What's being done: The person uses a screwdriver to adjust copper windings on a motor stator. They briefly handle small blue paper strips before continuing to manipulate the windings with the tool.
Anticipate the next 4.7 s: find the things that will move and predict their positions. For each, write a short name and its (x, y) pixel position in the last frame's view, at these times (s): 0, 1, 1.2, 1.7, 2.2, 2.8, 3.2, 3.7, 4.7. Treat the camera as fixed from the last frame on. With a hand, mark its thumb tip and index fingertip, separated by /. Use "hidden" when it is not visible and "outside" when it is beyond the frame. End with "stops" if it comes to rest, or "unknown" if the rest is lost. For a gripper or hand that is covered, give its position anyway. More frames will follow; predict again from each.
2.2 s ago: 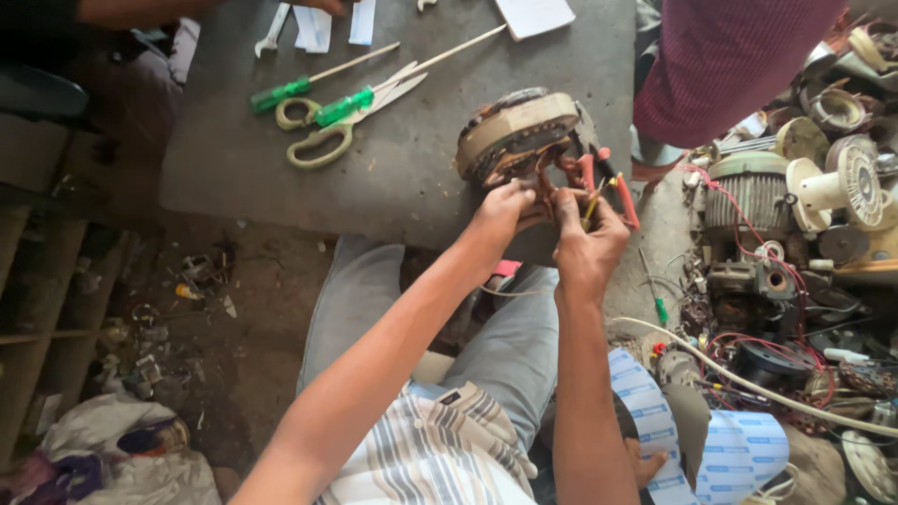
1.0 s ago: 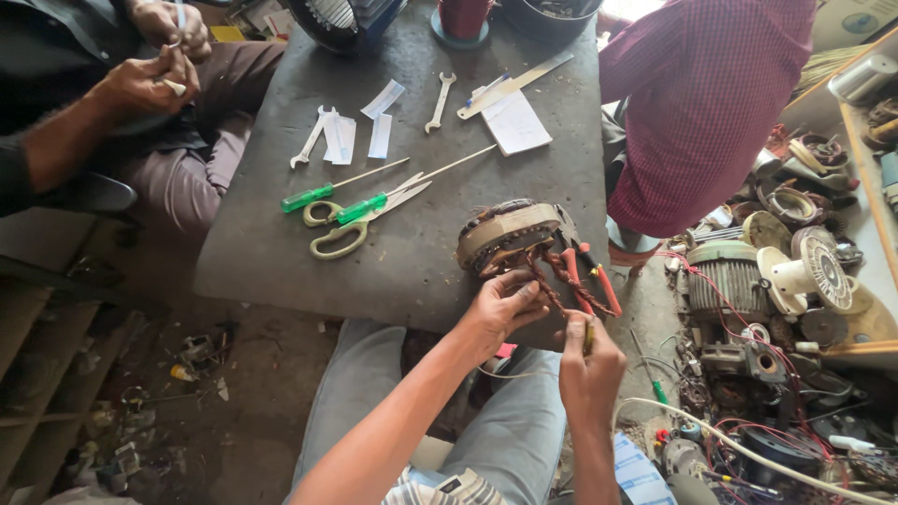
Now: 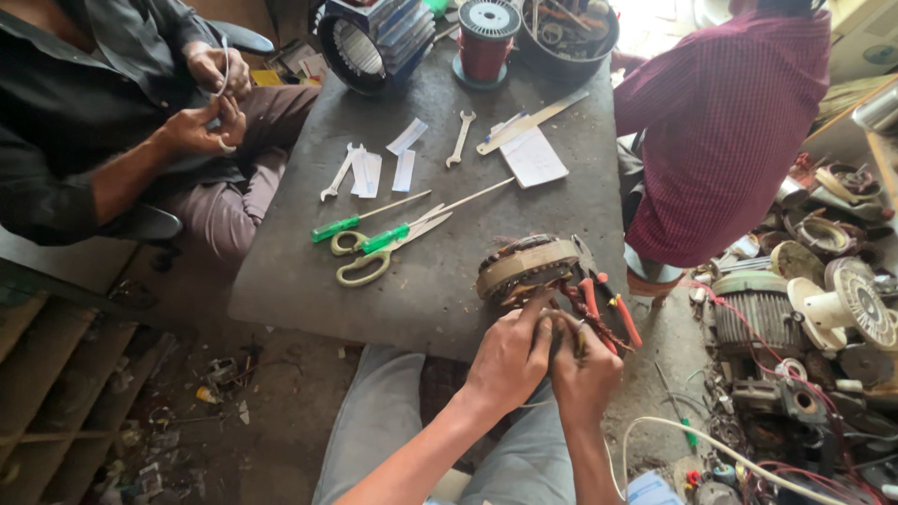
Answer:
motor stator with copper windings: (529, 272) (536, 292) (535, 290) (520, 258) (522, 259) (523, 263) stops
small yellow screwdriver: (579, 341) hidden hidden (576, 331) (561, 346) (543, 365) (526, 337) (525, 330) (533, 332)
left hand: (545, 324)/(549, 292) (561, 322)/(571, 318) (556, 319)/(565, 323) (535, 299)/(535, 312) (509, 295)/(497, 237) (507, 302)/(499, 252) (505, 306)/(503, 262) stops
right hand: (563, 325)/(566, 313) (559, 357)/(572, 339) (559, 344)/(569, 328) (559, 316)/(544, 330) (559, 322)/(549, 333) (538, 366)/(550, 340) (516, 332)/(523, 316) (519, 330)/(526, 311) (525, 326)/(531, 311)

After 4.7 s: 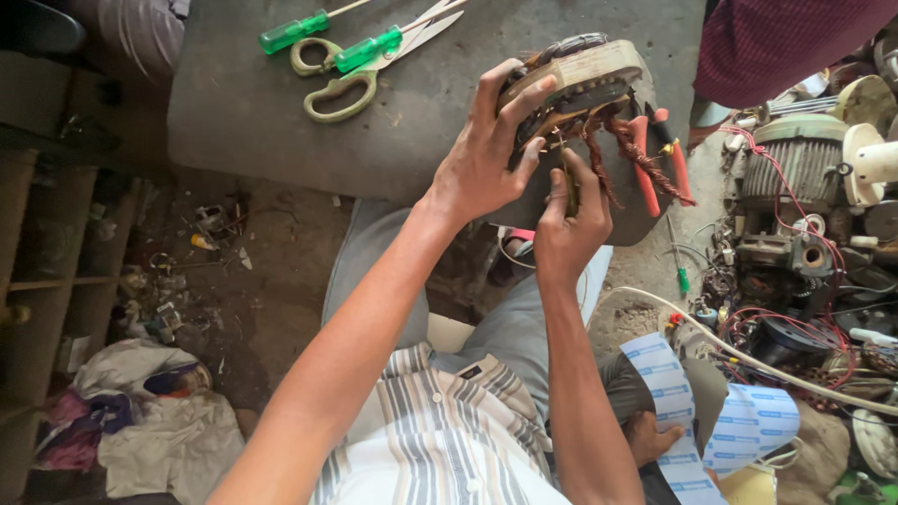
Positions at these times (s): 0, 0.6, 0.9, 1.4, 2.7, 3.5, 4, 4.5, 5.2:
motor stator with copper windings: (578, 84) (576, 85) (575, 85) (568, 80) (562, 87) stops
small yellow screwdriver: (568, 182) (568, 178) (567, 169) (563, 163) (576, 161) (626, 167) (547, 187) (554, 174) (542, 151)
right hand: (558, 174)/(568, 153) (563, 182)/(570, 160) (560, 166)/(564, 145) (556, 160)/(562, 140) (566, 146)/(592, 122) (608, 140)/(616, 144) (542, 183)/(553, 157) (552, 165)/(554, 150) (536, 157)/(540, 146)

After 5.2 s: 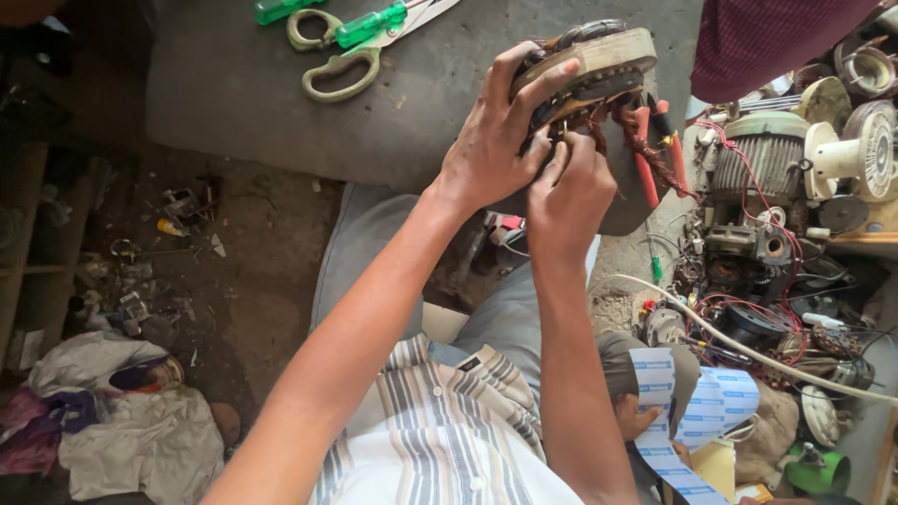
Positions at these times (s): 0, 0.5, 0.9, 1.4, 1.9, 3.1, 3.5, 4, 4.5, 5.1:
small yellow screwdriver: (565, 140) (565, 158) (574, 163) (573, 161) (576, 154) (574, 156) (575, 157) (577, 156) (578, 145) (587, 164)
right hand: (560, 146)/(563, 135) (566, 153)/(568, 138) (575, 159)/(578, 143) (573, 154)/(574, 141) (572, 149)/(573, 138) (571, 156)/(581, 137) (575, 153)/(576, 140) (577, 153)/(578, 141) (579, 144)/(577, 140) (577, 174)/(587, 154)

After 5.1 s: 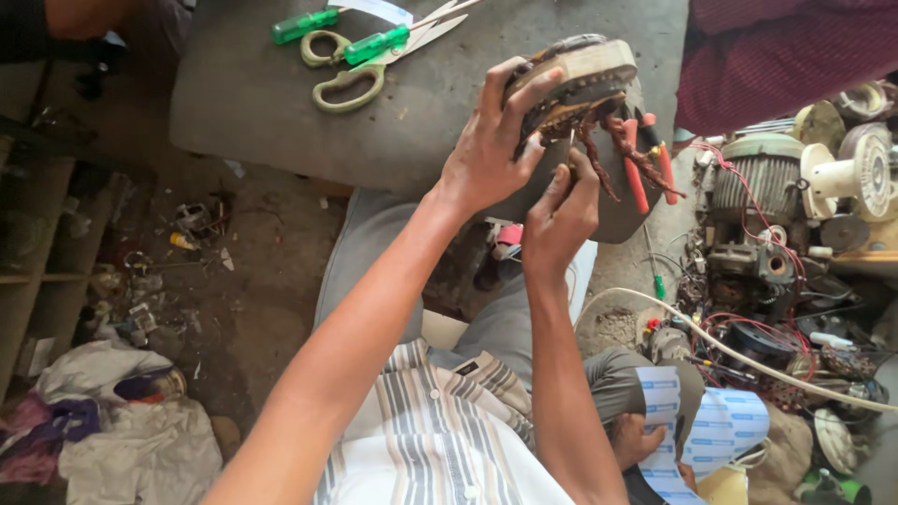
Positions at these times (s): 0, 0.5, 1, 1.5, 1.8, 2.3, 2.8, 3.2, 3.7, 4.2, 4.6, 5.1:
motor stator with copper windings: (572, 83) (577, 82) (578, 80) (566, 79) (557, 78) (550, 77) (558, 78) (566, 81) (578, 90) stops
small yellow screwdriver: (571, 160) (564, 155) (577, 145) (566, 133) (553, 149) (543, 159) (547, 143) (573, 169) (564, 179) (589, 175) (620, 201) (635, 197)
left hand: (539, 137)/(549, 70) (542, 136)/(555, 70) (541, 138)/(554, 70) (532, 135)/(548, 67) (522, 141)/(537, 68) (521, 136)/(532, 66) (526, 140)/(539, 69) (532, 139)/(545, 70) (536, 140)/(551, 76) (535, 148)/(551, 78) (541, 149)/(552, 81) (540, 170)/(543, 120)
right hand: (562, 169)/(571, 151) (562, 159)/(567, 145) (573, 164)/(586, 139) (552, 133)/(570, 113) (547, 149)/(553, 137) (536, 150)/(548, 122) (548, 155)/(556, 129) (573, 164)/(573, 144) (560, 166)/(596, 131) (579, 156)/(589, 149) (611, 173)/(615, 169) (611, 173)/(611, 171)

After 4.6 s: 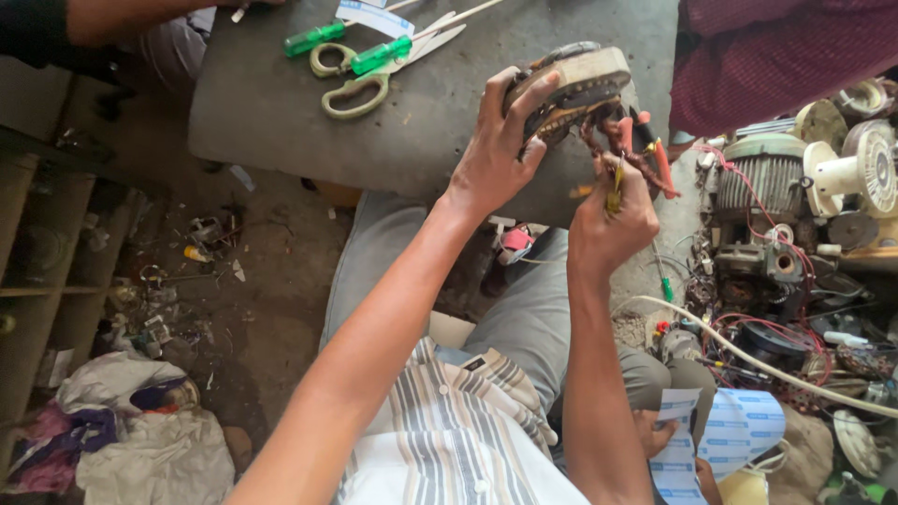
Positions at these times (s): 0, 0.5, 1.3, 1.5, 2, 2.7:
small yellow screwdriver: (616, 188) (631, 185) (645, 182) (629, 190) (601, 204) (570, 195)
left hand: (539, 143)/(546, 76) (538, 161)/(538, 111) (579, 167)/(596, 152) (582, 173)/(596, 142) (588, 172)/(596, 140) (571, 172)/(564, 179)
right hand: (606, 161)/(609, 158) (606, 163)/(607, 162) (609, 164)/(621, 151) (599, 174)/(603, 165) (577, 187)/(576, 171) (570, 204)/(594, 155)

